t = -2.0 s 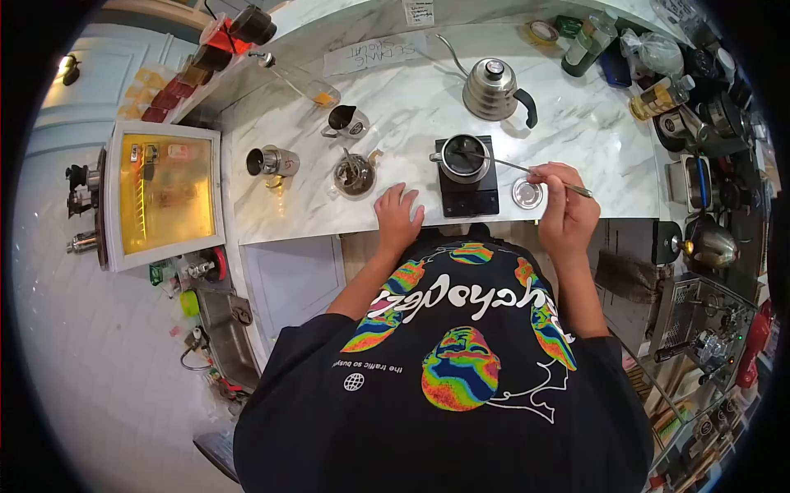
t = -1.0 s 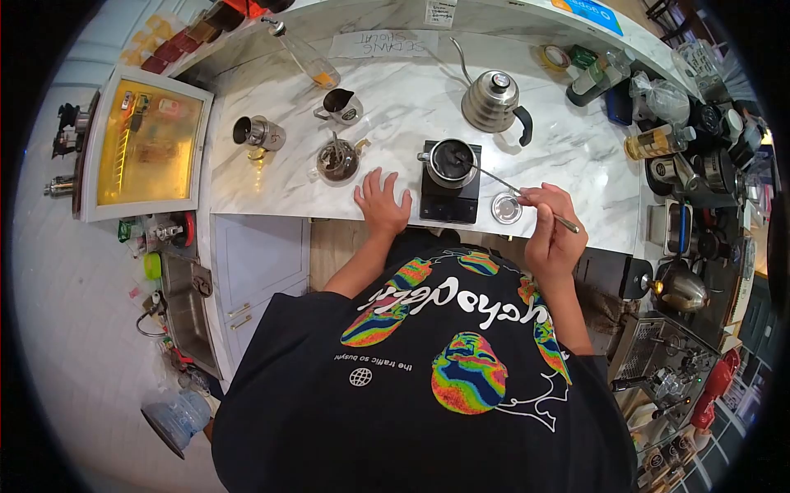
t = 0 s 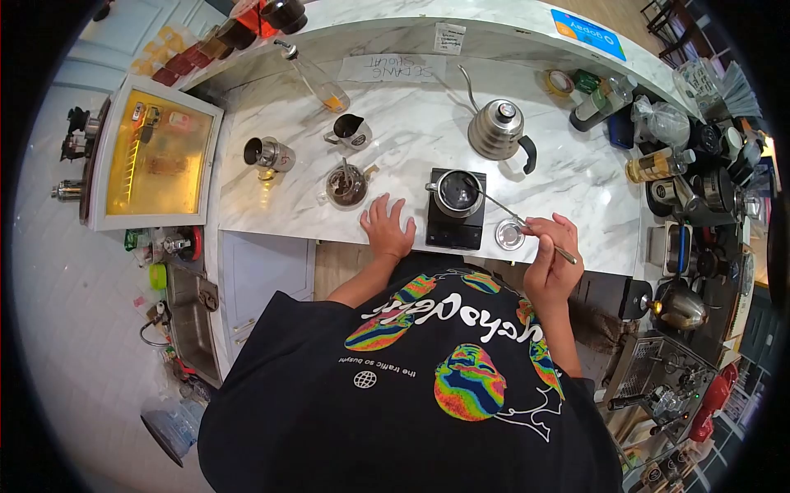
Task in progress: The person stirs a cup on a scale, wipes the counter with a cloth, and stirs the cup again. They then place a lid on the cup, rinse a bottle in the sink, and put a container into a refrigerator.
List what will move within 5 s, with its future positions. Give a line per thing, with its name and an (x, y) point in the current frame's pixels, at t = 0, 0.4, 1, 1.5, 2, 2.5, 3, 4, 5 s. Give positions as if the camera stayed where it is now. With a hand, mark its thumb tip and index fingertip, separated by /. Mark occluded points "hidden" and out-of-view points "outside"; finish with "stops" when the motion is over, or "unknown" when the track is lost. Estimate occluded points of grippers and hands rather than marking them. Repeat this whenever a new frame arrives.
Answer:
long metal bar spoon: (513, 214) (512, 220) (512, 221) (509, 226) stops
right hand: (541, 231)/(532, 231) (536, 236)/(530, 237) (533, 240)/(527, 240) (527, 246)/(523, 246) (526, 245)/(523, 244) (526, 245)/(525, 245) (526, 244)/(524, 244) (531, 247)/(527, 245) (532, 247)/(526, 248)

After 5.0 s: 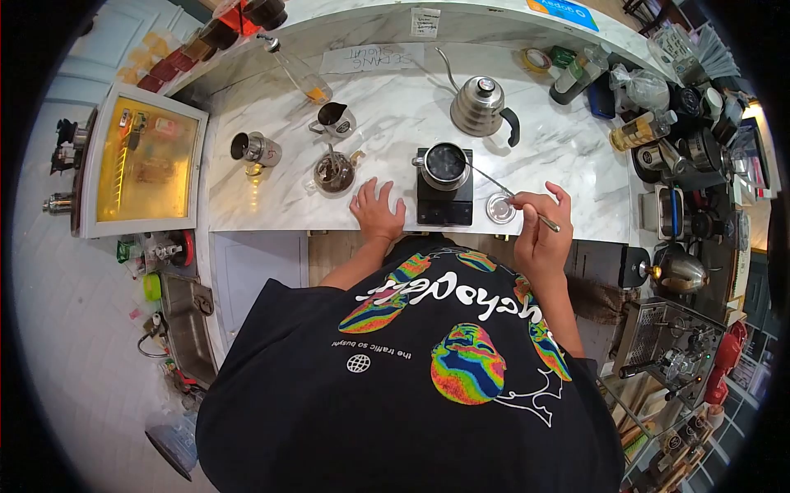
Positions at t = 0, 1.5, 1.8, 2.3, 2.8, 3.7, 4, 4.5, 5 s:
long metal bar spoon: (501, 187) (498, 192) (499, 190) (496, 191) (505, 200) (411, 185) (374, 140) (349, 102) (360, 86)
right hand: (523, 201)/(518, 203) (515, 209)/(512, 209) (519, 208)/(516, 208) (516, 208)/(511, 208) (534, 229)/(524, 222) (477, 216)/(455, 206) (418, 149)/(407, 145) (357, 83)/(360, 92) (373, 82)/(384, 82)

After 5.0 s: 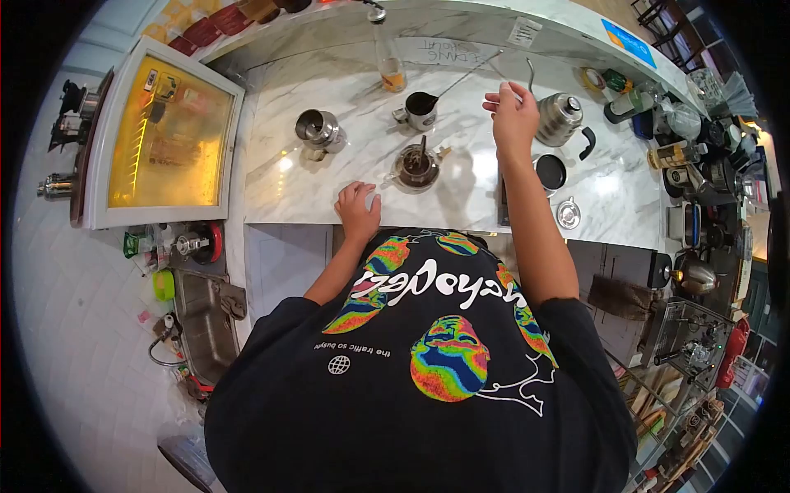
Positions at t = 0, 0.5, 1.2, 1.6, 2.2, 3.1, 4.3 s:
round metal lid: (568, 214) (568, 214) (580, 199) (574, 167) (550, 173) stops
steel pot with narrow neck: (320, 129) (320, 129) (320, 129) (320, 129) (320, 129) (320, 129) (314, 92)
left hand: (377, 198)/(373, 188) (434, 218)/(430, 205) (466, 224)/(461, 210) (467, 224)/(461, 209) (467, 223)/(461, 209) (365, 220)/(358, 212) (306, 119)/(306, 119)
right hand: (503, 85)/(503, 85) (574, 200)/(582, 194) (570, 205)/(586, 182) (566, 180)/(582, 157) (544, 194)/(557, 169) (526, 166)/(554, 140) (321, 96)/(333, 103)

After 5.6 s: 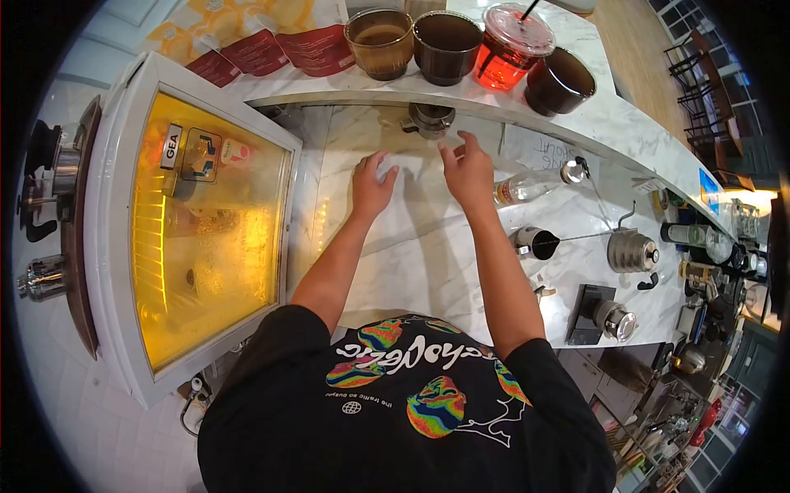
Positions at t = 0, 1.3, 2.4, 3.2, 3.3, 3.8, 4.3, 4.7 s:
glass bottle with pour spout: (533, 185) (459, 271) (408, 425) (282, 452) (272, 447) (240, 396) (245, 383) (245, 388)
left hand: (395, 170)/(386, 154) (392, 301)/(388, 292) (380, 408)/(392, 398) (291, 447)/(299, 440) (291, 442)/(296, 436) (286, 438)/(283, 437) stops
right hand: (442, 146)/(458, 136) (455, 277)/(464, 255) (408, 437)/(397, 422) (281, 457)/(271, 447) (270, 450)/(261, 441) (240, 401)/(234, 390) (249, 392)/(244, 381) (252, 394)/(240, 380)

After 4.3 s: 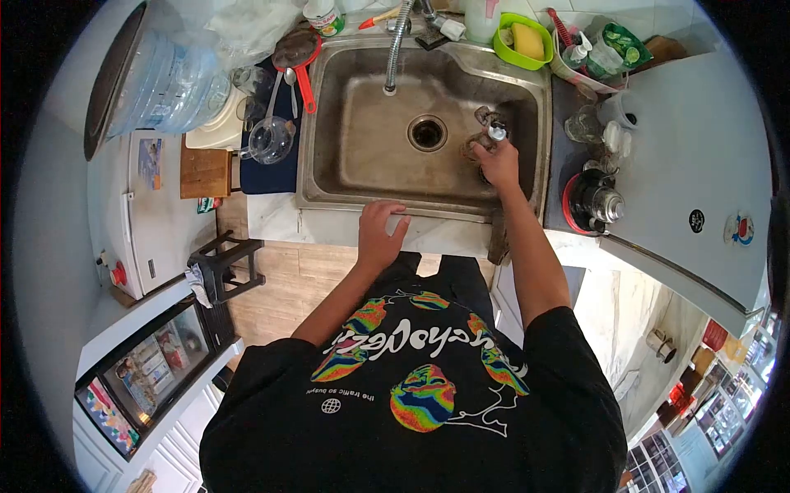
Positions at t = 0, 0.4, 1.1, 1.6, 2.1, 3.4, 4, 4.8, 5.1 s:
long metal bar spoon: (595, 429) (595, 429) (595, 429) (595, 429) (595, 429) (595, 429) (597, 428) (623, 406) (623, 404)
steel milk pitcher: (592, 403) (592, 403) (592, 403) (592, 403) (592, 403) (592, 403) (598, 403) (631, 380) (636, 381)
left hand: (406, 220)/(400, 209) (404, 223)/(398, 211) (445, 257)/(446, 247) (496, 351)/(499, 343) (511, 403)/(515, 398) (591, 403)/(600, 393) (599, 395)/(601, 391) (638, 366)/(640, 363) (638, 367)/(645, 366)
right hand: (473, 145)/(485, 136) (476, 155)/(495, 135) (538, 318)/(558, 312) (525, 410)/(540, 408) (515, 440)/(524, 440) (600, 433)/(601, 426) (602, 428)/(601, 421) (625, 410)/(622, 403) (625, 406)/(623, 401)

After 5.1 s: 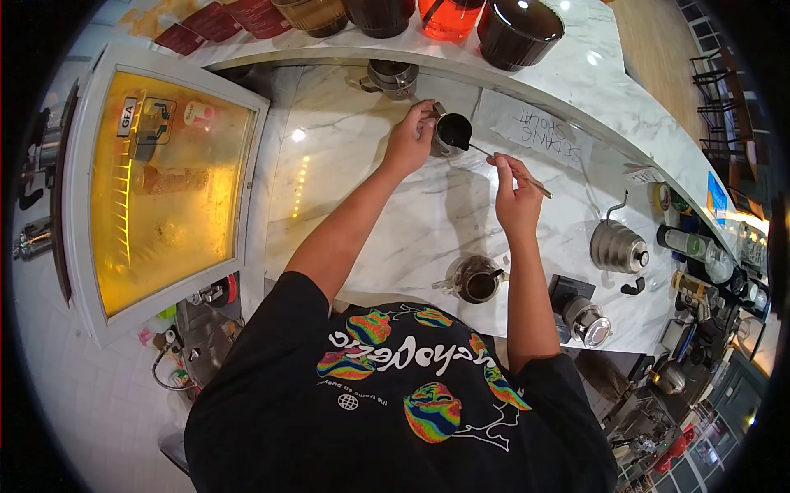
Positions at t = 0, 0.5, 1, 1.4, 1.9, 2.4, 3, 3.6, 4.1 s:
long metal bar spoon: (500, 161) (484, 139) (474, 118) (481, 118) (473, 125) (471, 133) (492, 143) (541, 251) (565, 307)
steel milk pitcher: (449, 133) (445, 106) (444, 91) (444, 92) (447, 94) (447, 96) (453, 114) (512, 218) (547, 276)
left hand: (431, 124)/(433, 102) (421, 128)/(420, 107) (429, 125)/(425, 97) (424, 117)/(423, 91) (420, 115)/(425, 91) (410, 149)/(408, 125) (447, 140)/(431, 99) (486, 200)/(495, 181) (527, 239)/(537, 230)
right hand: (499, 160)/(495, 158) (480, 137)/(478, 134) (468, 117)/(468, 116) (478, 113)/(470, 115) (466, 121)/(464, 120) (470, 138)/(473, 130) (498, 149)/(494, 147) (551, 259)/(544, 255) (570, 320)/(565, 311)

